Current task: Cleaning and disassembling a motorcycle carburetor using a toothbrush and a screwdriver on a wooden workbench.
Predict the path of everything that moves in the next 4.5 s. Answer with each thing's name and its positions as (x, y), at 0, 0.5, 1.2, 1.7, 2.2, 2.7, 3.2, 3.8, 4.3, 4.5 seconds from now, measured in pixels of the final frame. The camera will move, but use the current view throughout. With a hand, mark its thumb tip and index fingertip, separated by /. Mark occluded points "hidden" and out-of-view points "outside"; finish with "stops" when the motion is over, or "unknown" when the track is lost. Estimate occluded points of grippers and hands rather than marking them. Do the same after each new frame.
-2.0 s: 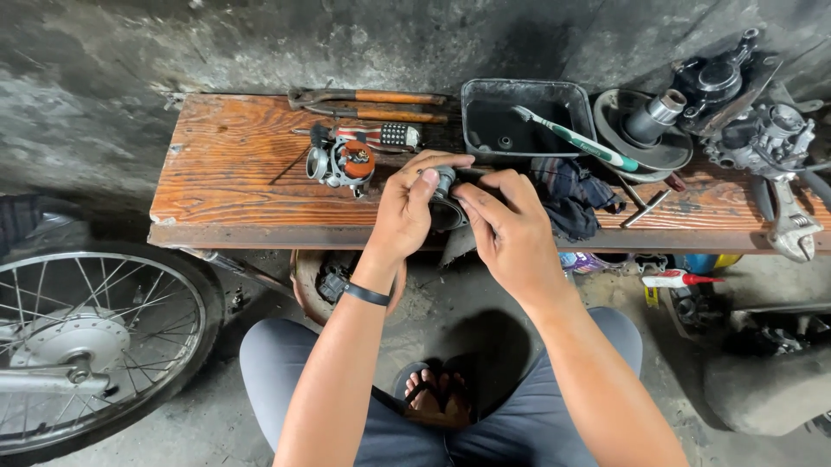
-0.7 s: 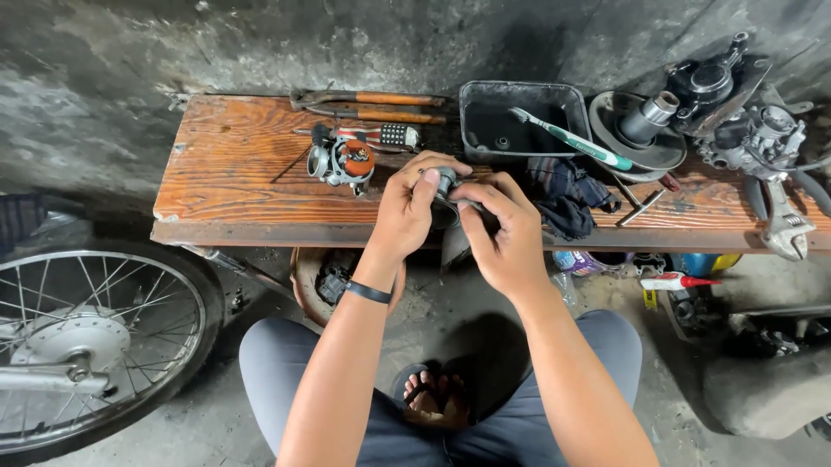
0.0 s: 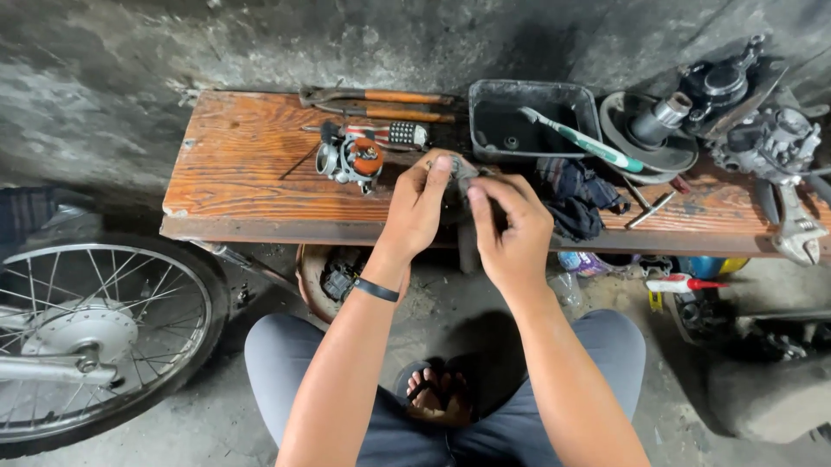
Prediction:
metal carburetor float bowl: (454, 185) (445, 178) (444, 171) (446, 181) (445, 174) (440, 180) (445, 174) (436, 171) stops
gray cleaning rag: (467, 221) (470, 177) (466, 185) (479, 222) (461, 224) (465, 232) (452, 231) (464, 221) (446, 225) (453, 209)
left hand: (442, 164)/(467, 173) (429, 154)/(464, 166) (430, 155)/(460, 161) (422, 155)/(452, 157) (417, 155)/(448, 152) (402, 154)/(445, 158) (423, 156)/(455, 160) (397, 153)/(433, 149) (405, 154)/(441, 153) (416, 157)/(446, 158)
right hand: (478, 184)/(466, 178) (462, 183)/(463, 173) (454, 187)/(453, 181) (472, 191)/(474, 188) (438, 209)/(441, 201) (472, 205)/(473, 198) (439, 203)/(434, 191) (482, 209)/(495, 202) (423, 224)/(425, 195) (440, 225)/(438, 207)

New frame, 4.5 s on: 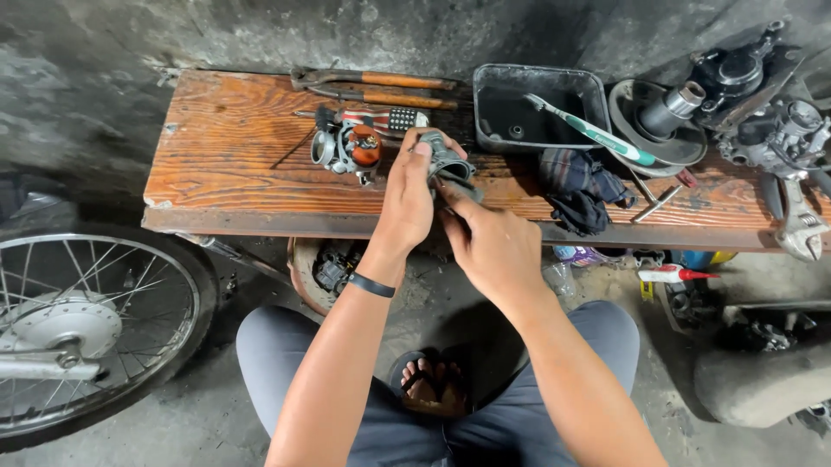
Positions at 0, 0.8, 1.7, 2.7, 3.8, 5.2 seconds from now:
metal carburetor float bowl: (445, 160) (431, 167) (526, 165) (530, 168) (516, 182) (512, 181)
gray cleaning rag: (458, 200) (480, 198) (499, 173) (491, 191) (481, 181) (464, 173)
left hand: (424, 144)/(455, 146) (386, 132)/(435, 142) (516, 179)/(518, 143) (492, 203)/(487, 202) (494, 164)/(499, 170) (460, 177)/(454, 155)
right hand: (445, 217)/(443, 197) (514, 175)/(515, 161) (518, 194)/(521, 147) (508, 196)/(520, 149) (541, 177)/(509, 163) (548, 179)/(519, 159)

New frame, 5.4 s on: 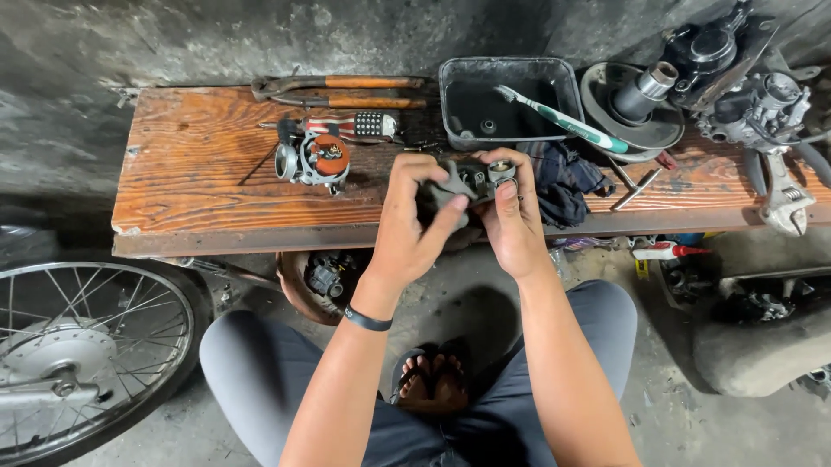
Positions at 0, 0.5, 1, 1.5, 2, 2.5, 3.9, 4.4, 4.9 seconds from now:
metal carburetor float bowl: (483, 180) (482, 176) (496, 179) (500, 198) (500, 189) (492, 200) (466, 185) (454, 186) (422, 187)
gray cleaning rag: (445, 192) (451, 171) (444, 146) (474, 180) (394, 52) (318, 96) stops
T-handle socket wrench: (625, 176) (625, 176) (625, 176) (625, 176) (625, 176) (625, 176) (637, 179) (654, 199) (616, 263)
left hand: (461, 195)/(443, 178) (456, 154)/(437, 154) (389, 131)/(422, 112) (495, 175)/(496, 171) (339, 10)/outside (506, 228)/(501, 169) (479, 197)/(469, 160) (472, 199)/(454, 155) (446, 210)/(421, 146)
right hand: (511, 181)/(488, 162) (511, 179)/(484, 160) (546, 164)/(490, 160) (543, 186)/(476, 194) (546, 182)/(503, 170) (531, 195)/(499, 168) (636, 183)/(648, 179) (682, 226)/(683, 224) (655, 297)/(644, 281)

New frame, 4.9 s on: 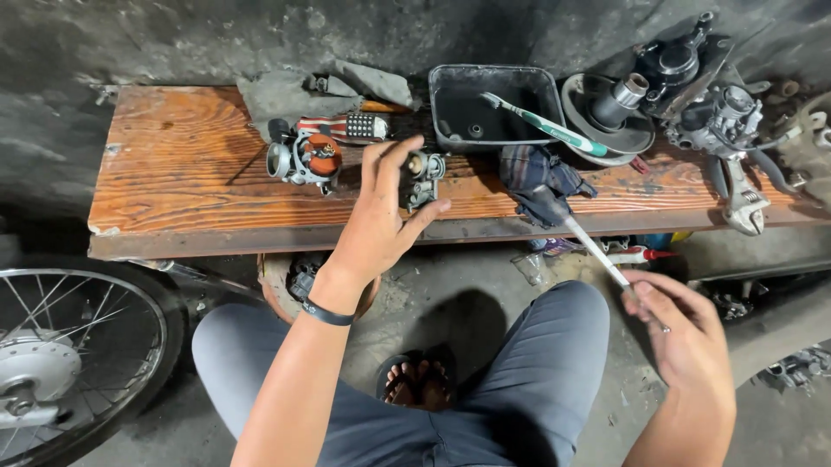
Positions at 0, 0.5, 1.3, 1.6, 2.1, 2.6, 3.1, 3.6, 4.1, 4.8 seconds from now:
metal carburetor float bowl: (422, 180) (402, 180) (405, 182) (406, 184) (408, 186) (415, 188) (412, 185) (407, 185) stops
T-handle socket wrench: (601, 257) (499, 309) (491, 241) (483, 243) (478, 255) (480, 264) (475, 260) (476, 254) (474, 252) (485, 237)
left hand: (445, 203)/(421, 140) (435, 197)/(399, 155) (425, 191)/(410, 164) (429, 191)/(412, 167) (429, 195)/(411, 170) (423, 197)/(415, 177) (424, 201)/(409, 173) (423, 200)/(408, 173) stops
right hand: (638, 288)/(627, 273) (550, 290)/(536, 295) (532, 262)/(536, 261) (522, 269)/(518, 260) (508, 291)/(499, 271) (506, 298)/(494, 277) (500, 293)/(479, 279) (505, 284)/(482, 275) (504, 290)/(483, 267) (521, 272)/(504, 246)

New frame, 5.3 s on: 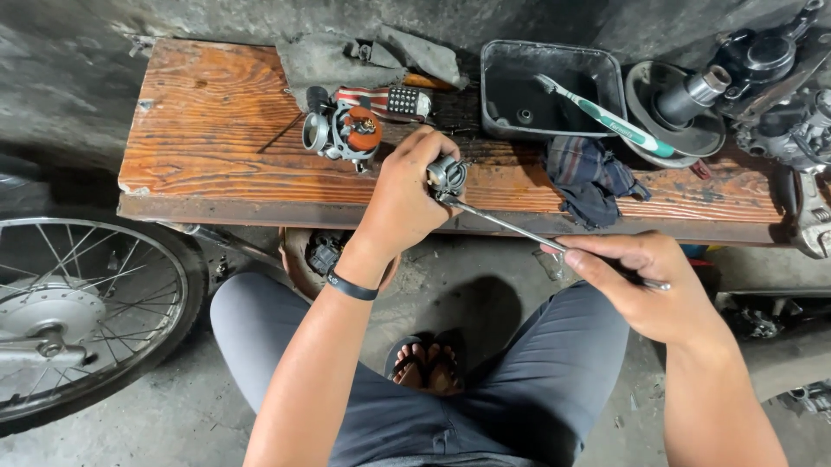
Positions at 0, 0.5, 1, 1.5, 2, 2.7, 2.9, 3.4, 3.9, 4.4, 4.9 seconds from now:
metal carburetor float bowl: (447, 178) (447, 179) (449, 171) (450, 172) (444, 167) (441, 170) (438, 170) (445, 172) (439, 165) stops
T-handle socket wrench: (539, 239) (543, 219) (549, 199) (555, 186) (553, 197) (505, 260) (499, 263) (490, 272) (486, 265) (489, 261) (498, 254)
left hand: (462, 195)/(452, 165) (463, 208)/(452, 167) (468, 200)/(453, 161) (468, 202)/(454, 162) (465, 197)/(446, 159) (468, 172)/(438, 158) (468, 170)/(435, 156) (471, 180)/(441, 158) (474, 182)/(436, 152) (447, 180)/(431, 151) (444, 179)/(433, 158)
right hand: (573, 262)/(556, 244) (581, 233)/(565, 219) (584, 206)/(578, 201) (589, 190)/(582, 182) (587, 220)/(578, 202) (536, 304)/(527, 279) (524, 310)/(519, 284) (509, 328)/(498, 290) (506, 318)/(497, 281) (509, 303)/(503, 274) (524, 297)/(505, 269)

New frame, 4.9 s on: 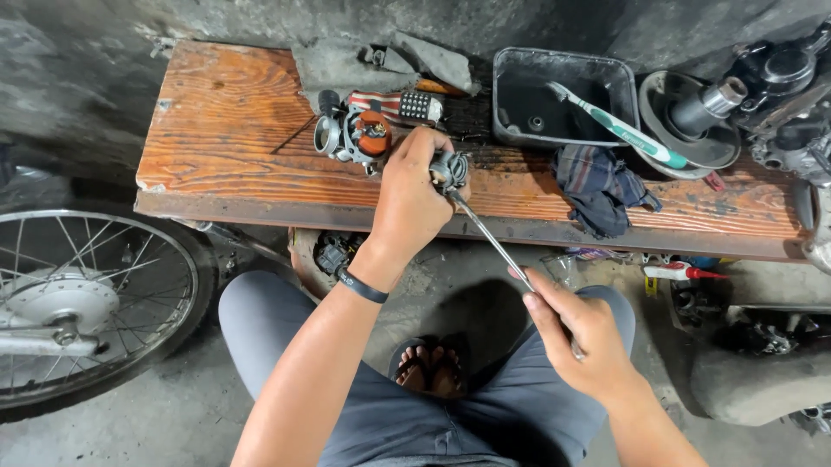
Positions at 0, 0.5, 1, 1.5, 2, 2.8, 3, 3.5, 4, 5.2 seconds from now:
metal carburetor float bowl: (449, 171) (455, 176) (455, 177) (448, 169) (450, 174) (452, 176) (452, 178) (455, 178) (460, 182) (458, 189)
T-handle socket wrench: (508, 259) (523, 265) (524, 264) (522, 242) (509, 269) (517, 270) (517, 269) (521, 272) (525, 274) (681, 218)
left hand: (456, 183)/(445, 162) (463, 192)/(450, 163) (460, 191)/(452, 164) (462, 183)/(446, 159) (480, 175)/(449, 160) (480, 179)/(453, 164) (478, 178)/(454, 164) (479, 179)/(455, 166) (471, 185)/(460, 171) (495, 199)/(449, 171)
right hand: (533, 303)/(514, 275) (549, 311)/(529, 279) (552, 310)/(534, 280) (576, 282)/(550, 250) (529, 316)/(516, 286) (542, 316)/(526, 283) (542, 315)/(527, 282) (544, 315)/(528, 284) (545, 317)/(529, 289) (687, 230)/(693, 217)

